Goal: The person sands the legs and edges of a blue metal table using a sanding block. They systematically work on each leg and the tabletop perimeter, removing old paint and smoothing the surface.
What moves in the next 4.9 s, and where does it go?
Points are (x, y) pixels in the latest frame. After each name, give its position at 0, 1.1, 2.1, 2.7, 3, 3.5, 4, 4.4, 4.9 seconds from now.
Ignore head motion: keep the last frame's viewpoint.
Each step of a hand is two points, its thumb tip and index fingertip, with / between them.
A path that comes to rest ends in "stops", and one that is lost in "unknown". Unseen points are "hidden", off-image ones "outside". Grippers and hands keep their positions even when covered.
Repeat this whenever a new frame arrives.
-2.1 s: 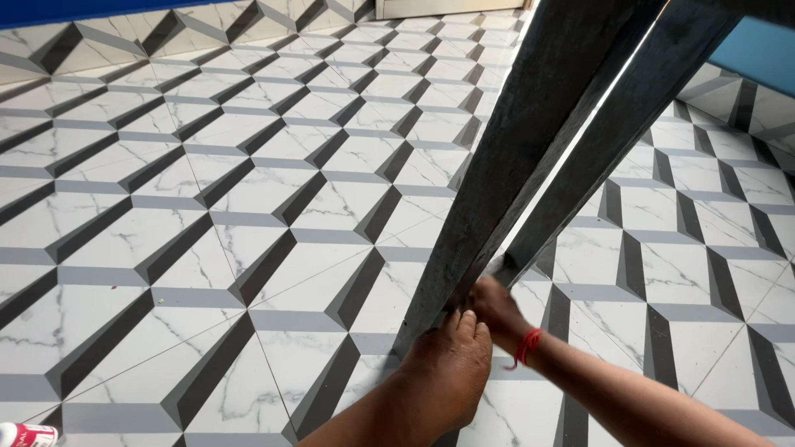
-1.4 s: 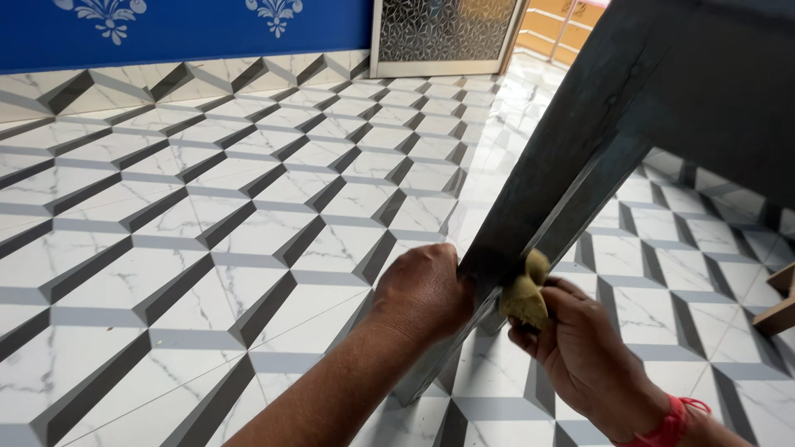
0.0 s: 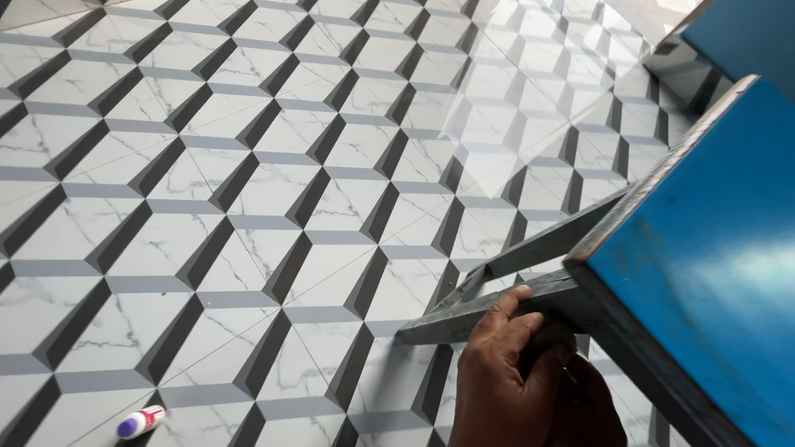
yellow sanding sponge: hidden hidden hidden hidden hidden hidden (638, 370) (531, 366) (515, 303)
left hand: (562, 354)/(554, 330) (663, 221)/(632, 210) (754, 384)/(741, 382) outside outside outside (637, 365)/(660, 391) (524, 341)/(544, 357) (506, 266)/(524, 278)
right hand: (557, 345)/(539, 328) (742, 243)/(639, 235) outside/(777, 368) outside outside outside (631, 409)/(618, 391) (527, 374)/(523, 371) (510, 293)/(504, 307)

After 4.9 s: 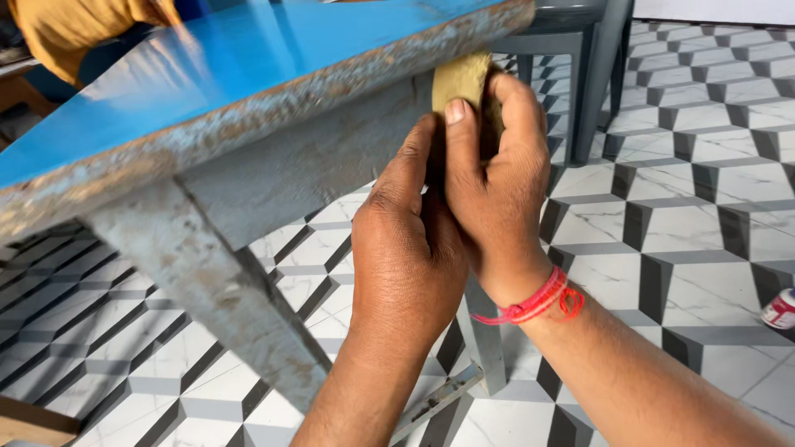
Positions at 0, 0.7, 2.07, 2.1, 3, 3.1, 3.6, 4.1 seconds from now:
yellow sanding sponge: (462, 84) outside (164, 83) (185, 80) (403, 53) (346, 55) (355, 45) (329, 54)
left hand: (430, 193)/(426, 120) (284, 166)/(212, 7) (168, 161)/(144, 112) (177, 159)/(155, 113) (160, 172)/(163, 124) (154, 174)/(181, 129) (155, 181)/(199, 155) (151, 184)/(194, 157)
right hand: (459, 113)/(475, 102) (422, 35)/outside (208, 148)/(189, 54) (220, 131)/(203, 35) (366, 75)/(393, 28) (323, 98)/(355, 51) (337, 80)/(377, 27) (317, 117)/(342, 53)

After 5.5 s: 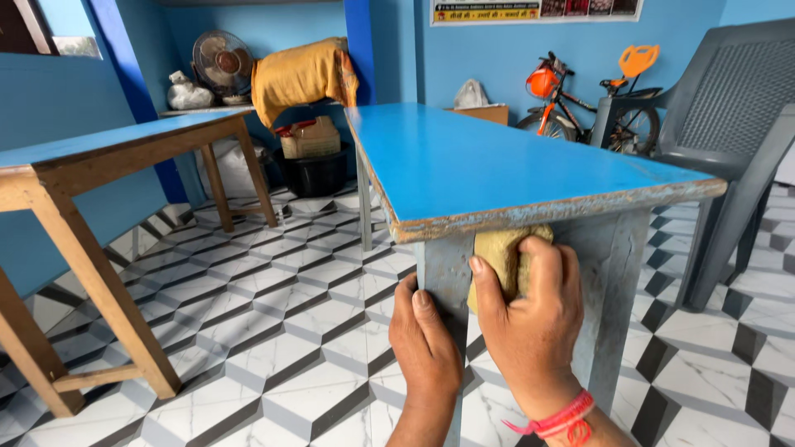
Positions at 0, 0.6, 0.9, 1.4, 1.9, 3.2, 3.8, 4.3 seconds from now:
yellow sanding sponge: (506, 257) (532, 259) (536, 272) (624, 260) (638, 274) (576, 258) (656, 240) (602, 254)
left hand: (418, 291)/(433, 277) (420, 292)/(431, 278) (418, 306)/(424, 291) (445, 311)/(444, 296) (433, 321)/(425, 306) (481, 331)/(457, 276) (474, 338)/(451, 276) (462, 341)/(446, 270)
right hand: (483, 266)/(519, 248) (493, 275)/(525, 252) (509, 281)/(537, 267) (605, 277)/(638, 263) (632, 298)/(656, 277) (595, 289)/(588, 259) (658, 264)/(663, 232) (610, 278)/(606, 250)

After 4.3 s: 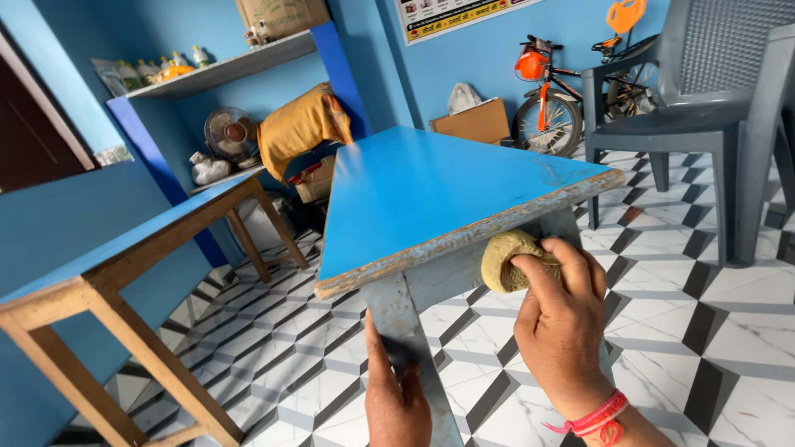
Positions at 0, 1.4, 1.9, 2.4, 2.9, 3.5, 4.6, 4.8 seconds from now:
yellow sanding sponge: (515, 261) (423, 271) (434, 285) (376, 323) (421, 297) (487, 281) (486, 280) (434, 299)
left hand: (402, 382)/(368, 308) (380, 346)/(351, 298) (395, 363)/(367, 318) (377, 376)/(350, 331) (367, 381)/(340, 338) (356, 386)/(336, 349) stops
right hand: (532, 286)/(517, 257) (396, 292)/(414, 271) (407, 309)/(430, 287) (357, 345)/(372, 320) (389, 317)/(409, 295) (476, 305)/(497, 283) (453, 307)/(476, 286) (425, 323)/(440, 302)

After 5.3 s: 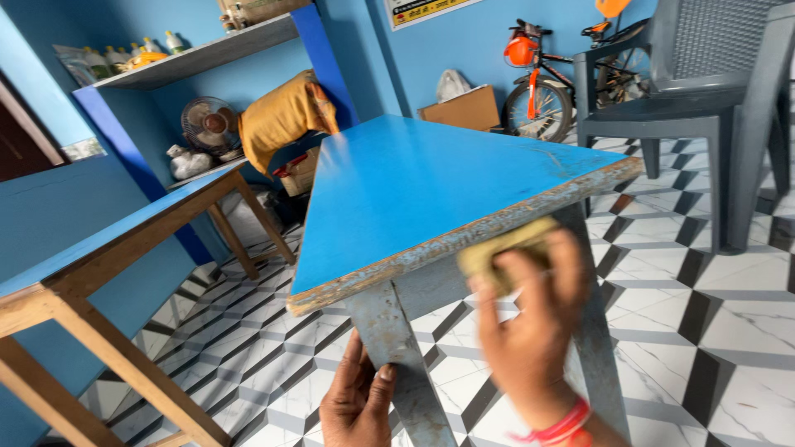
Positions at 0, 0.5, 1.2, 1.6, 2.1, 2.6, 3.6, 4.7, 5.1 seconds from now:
yellow sanding sponge: (507, 255) (545, 240) (436, 279) (401, 289) (363, 320) (437, 277) (416, 303) (556, 267) (537, 297)
left hand: (389, 368)/(362, 331) (388, 367)/(362, 329) (374, 367)/(349, 329) (375, 364)/(350, 326) (388, 363)/(373, 324) (384, 367)/(355, 318) (380, 372)/(348, 327) (420, 392)/(375, 340) (517, 397)/(517, 338)
right hand: (475, 282)/(494, 260) (511, 270)/(536, 243) (438, 315)/(445, 286) (397, 324)/(402, 292) (369, 353)/(367, 324) (412, 313)/(421, 285) (427, 334)/(427, 305) (552, 313)/(563, 284) (535, 344)/(546, 314)

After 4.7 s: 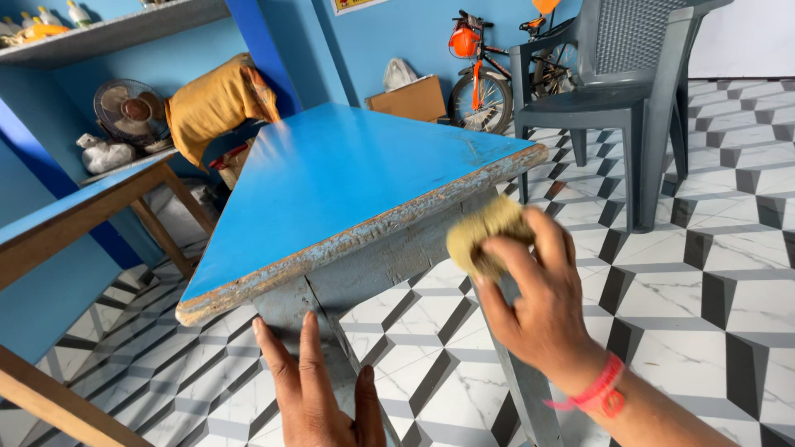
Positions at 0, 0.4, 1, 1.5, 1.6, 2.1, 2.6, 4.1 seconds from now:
yellow sanding sponge: (487, 235) (473, 268) (483, 272) (508, 315) (530, 355) (544, 415) (540, 427) outside
left hand: (358, 371)/(306, 322) (454, 367)/(452, 308) (478, 209)/(513, 151) (497, 268)/(491, 227) (528, 286)/(492, 251) (540, 291)/(495, 275) (543, 363)/(506, 348) (552, 443)/(538, 434)
right hand: (484, 281)/(493, 251) (472, 314)/(480, 283) (477, 310)/(489, 282) (501, 346)/(509, 322) (517, 376)/(525, 353) (547, 440)/(550, 423) outside/(546, 433) outside

